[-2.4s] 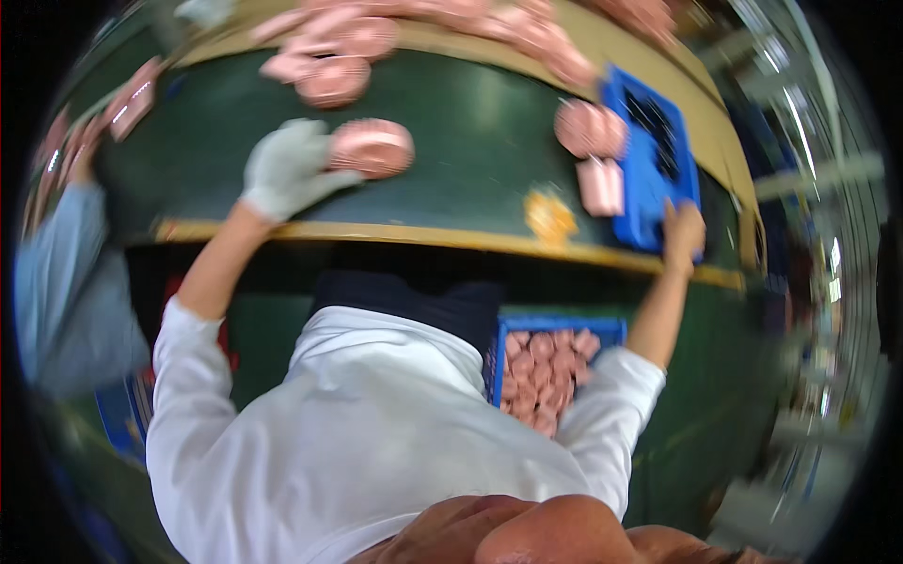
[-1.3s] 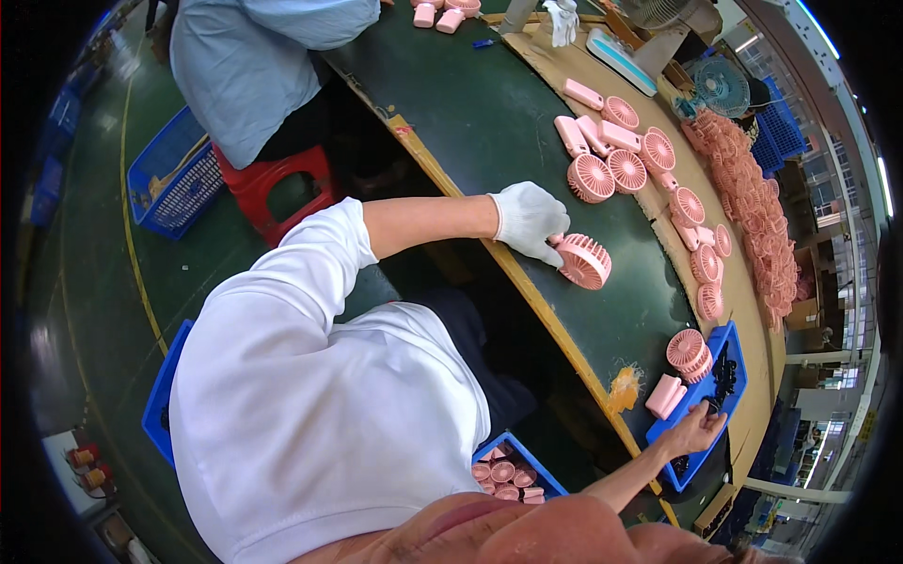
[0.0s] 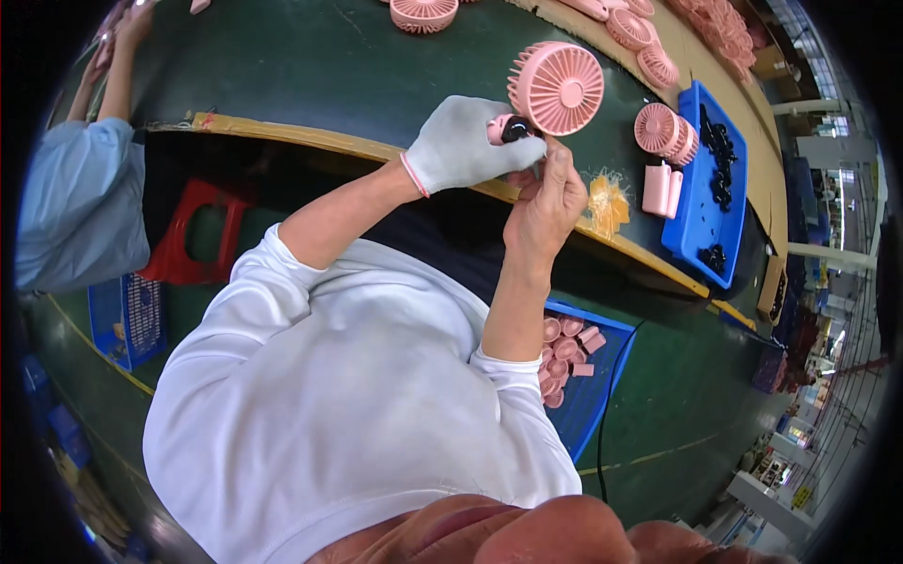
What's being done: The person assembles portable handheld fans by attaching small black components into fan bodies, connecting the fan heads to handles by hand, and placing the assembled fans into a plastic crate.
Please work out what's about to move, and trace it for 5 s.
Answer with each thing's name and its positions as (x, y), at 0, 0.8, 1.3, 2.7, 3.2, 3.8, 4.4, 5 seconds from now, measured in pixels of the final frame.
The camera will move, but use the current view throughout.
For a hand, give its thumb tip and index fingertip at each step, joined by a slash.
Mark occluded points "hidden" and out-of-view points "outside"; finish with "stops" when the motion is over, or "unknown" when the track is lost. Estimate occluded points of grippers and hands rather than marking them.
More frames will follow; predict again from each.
pink handheld fan: (536, 104) (556, 112) (661, 152) (644, 140) stops
pink handheld fan: (419, 13) (419, 13) outside (470, 100) (471, 89) (532, 113) (515, 101) (537, 121)
small black plastic clip: (516, 130) hidden hidden (646, 148) stops
small black plastic clip: hidden hidden hidden hidden (717, 213) (538, 116) (488, 111) (544, 149)
left hand: (529, 147)/(516, 133) (506, 85)/(510, 125) outside (462, 120)/(444, 89) (467, 106)/(436, 92) (510, 110)/(522, 139) (517, 121)/(495, 150) (509, 110)/(529, 118)
right hand: (555, 149)/(530, 142) (519, 105)/(522, 97) (630, 133)/(640, 140) (709, 235)/(707, 226) (716, 218)/(722, 208) (533, 136)/(548, 124) (526, 143)/(526, 140) (530, 128)/(541, 115)

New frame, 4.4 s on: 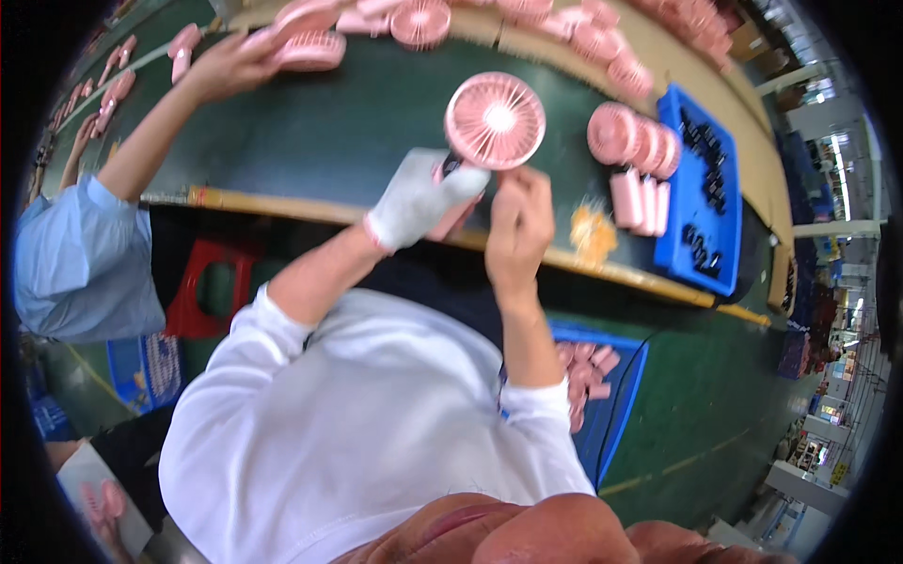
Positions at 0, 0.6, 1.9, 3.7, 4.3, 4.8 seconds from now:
pink handheld fan: (618, 161) (618, 161) (566, 373) hidden hidden hidden
pink handheld fan: (642, 166) (642, 166) (588, 381) hidden hidden hidden
pink handheld fan: (481, 148) (523, 166) (537, 383) hidden hidden hidden
pink handheld fan: hidden (383, 111) (383, 111) (383, 111) (379, 102) (401, 168)
small black plastic clip: (453, 165) (518, 190) hidden hidden hidden hidden
small black plastic clip: hidden hidden hidden hidden (612, 199) (582, 183)
left hand: (481, 171)/(467, 201) (478, 156)/(502, 159) (345, 394)/(382, 387) (393, 196)/(391, 171) (386, 105)/(358, 97) (411, 173)/(385, 147)
right hand: (494, 191)/(496, 186) (498, 174)/(511, 157) (527, 380)/(546, 378) (681, 212)/(688, 206) (608, 206)/(613, 209) (580, 193)/(582, 188)

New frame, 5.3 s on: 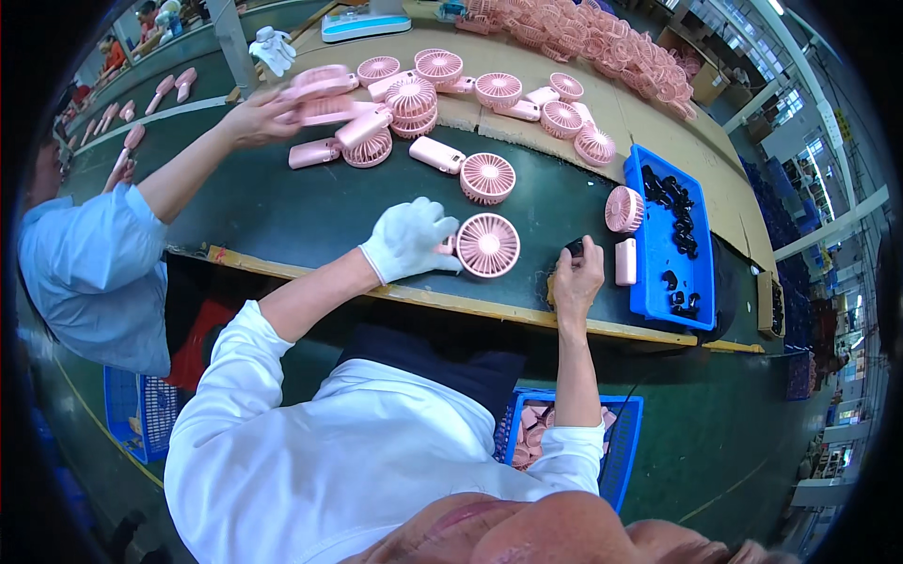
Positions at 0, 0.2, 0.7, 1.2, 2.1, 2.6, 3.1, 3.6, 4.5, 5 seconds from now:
pink handheld fan: (464, 245) (476, 252) (475, 248) (450, 177) (474, 220) (515, 300) (549, 455) hidden hidden hidden
pink handheld fan: hidden hidden (333, 189) (333, 189) (333, 189) (333, 189) (329, 190) (420, 216) (469, 253) (478, 227)
small black plastic clip: (576, 248) (574, 253) (589, 259) (485, 223) (474, 234) hidden hidden hidden hidden hidden
small black plastic clip: hidden hidden hidden hidden hidden hidden hidden hidden (670, 240) (503, 239)
left hand: (451, 265)/(446, 231) (461, 271)/(459, 241) (473, 272)/(448, 253) (452, 194)/(454, 203) (472, 219)/(476, 243) (479, 296)/(489, 284) (322, 193)/(321, 168) (411, 235)/(404, 207) (466, 270)/(442, 251) (482, 255)/(489, 258)
right hand: (565, 250)/(578, 235) (561, 250)/(571, 243) (583, 263)/(585, 261) (484, 228)/(485, 220) (497, 219)/(462, 219) (492, 294)/(525, 267) (529, 454)/(538, 459) (542, 377)/(549, 378) (662, 247)/(662, 237) (506, 246)/(510, 245)

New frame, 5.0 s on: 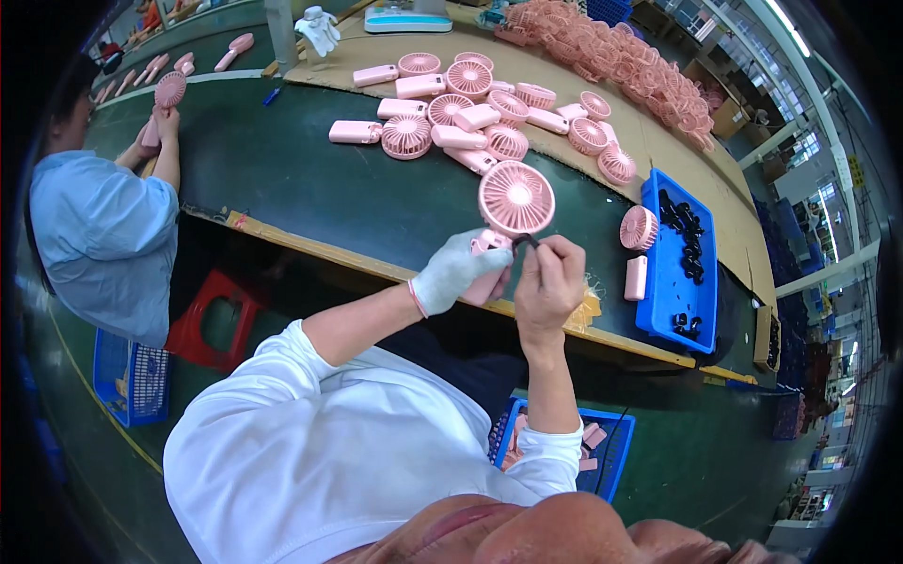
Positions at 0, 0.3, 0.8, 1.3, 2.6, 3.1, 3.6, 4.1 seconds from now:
pink handheld fan: (505, 226) (500, 244) (495, 224) (550, 263) (616, 244) stops
pink handheld fan: (484, 166) (484, 166) (484, 166) (484, 166) (497, 243) (496, 263) (482, 192) (499, 210)
small black plastic clip: (525, 241) (485, 249) (468, 236) hidden (620, 255) stops
small black plastic clip: hidden hidden hidden hidden hidden (649, 284) (526, 251) (504, 243)
left hand: (505, 252)/(510, 257) (468, 231)/(494, 255) (496, 245)/(490, 258) (526, 254)/(531, 278) (496, 276)/(486, 241) (483, 283)/(468, 258) (483, 205)/(485, 210) (499, 250)/(488, 237)
right hand: (528, 247)/(534, 246) (484, 270)/(489, 259) (519, 283)/(525, 284) (536, 256)/(526, 251) (673, 308)/(681, 309) (665, 282)/(651, 279) (546, 250)/(530, 248) (520, 233)/(499, 247)

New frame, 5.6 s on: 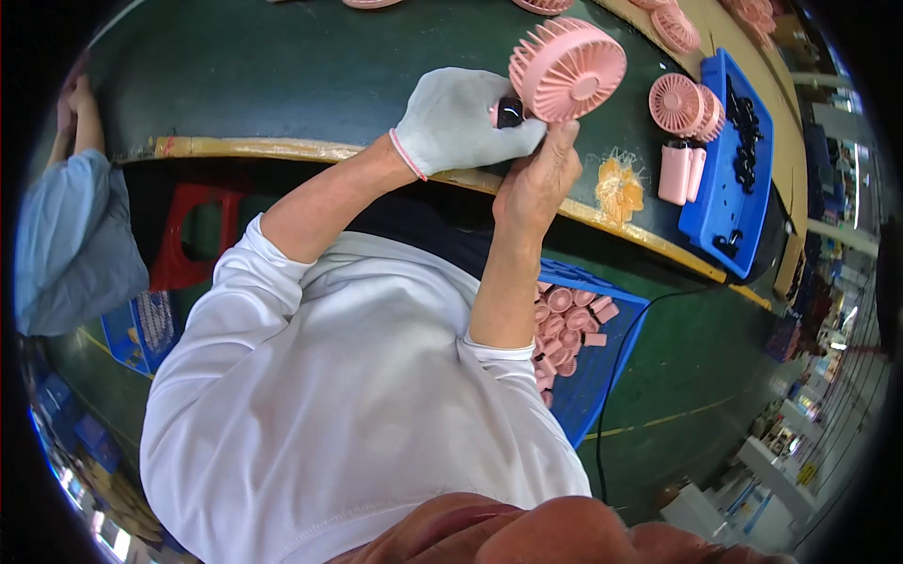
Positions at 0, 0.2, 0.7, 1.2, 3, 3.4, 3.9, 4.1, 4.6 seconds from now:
pink handheld fan: (542, 90) (529, 91) (553, 76) (650, 109) hidden hidden hidden hidden hidden
pink handheld fan: outside outside outside outside (599, 199) (598, 191) (602, 194) (589, 176) (571, 66)
small black plastic clip: (509, 113) (525, 100) (549, 101) hidden hidden hidden hidden hidden hidden
left hand: (533, 126)/(521, 107) (528, 91)/(524, 119) (513, 53)/(532, 108) outside (579, 223)/(575, 173) (574, 211)/(564, 169) (574, 214)/(557, 180) (580, 208)/(545, 174) (584, 90)/(579, 93)
right hand: (574, 122)/(536, 100) (576, 107)/(515, 108) (538, 79)/(567, 67) (643, 119)/(674, 120) (733, 224)/(739, 237) (717, 225)/(724, 218) (737, 189)/(734, 200) (725, 183)/(725, 203) (712, 151)/(716, 151)

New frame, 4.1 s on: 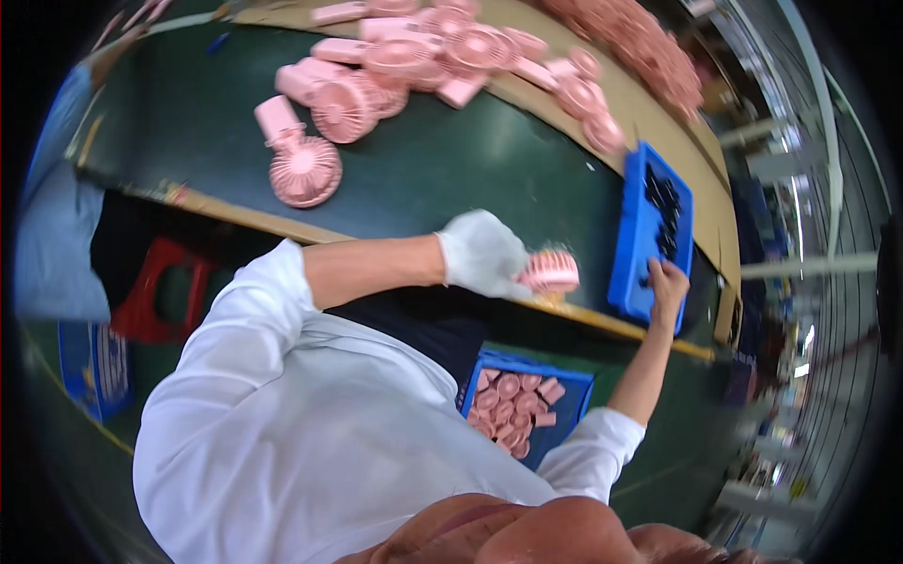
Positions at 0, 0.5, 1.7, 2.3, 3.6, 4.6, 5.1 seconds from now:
pink handheld fan: (529, 268) (525, 183) (529, 191) (546, 226) (618, 217) stops
pink handheld fan: (296, 154) (296, 154) (296, 154) (296, 154) (390, 192) (447, 172) (451, 182)
small black plastic clip: hidden (634, 221) (518, 201) (533, 232) hidden hidden hidden
small black plastic clip: hidden (588, 288) (588, 288) (588, 288) (590, 279) (460, 229) (426, 216)
left hand: (522, 294)/(493, 269) (525, 198)/(521, 200) (527, 214)/(498, 228) (528, 210)/(528, 241) (380, 209)/(373, 175) (432, 183)/(447, 198) (452, 213)/(433, 209)
right hand: (651, 257)/(652, 274) (631, 233)/(635, 232) (517, 235)/(529, 230) (552, 225)/(528, 220) (585, 279)/(593, 282) (444, 220)/(458, 203) (487, 217)/(450, 216)

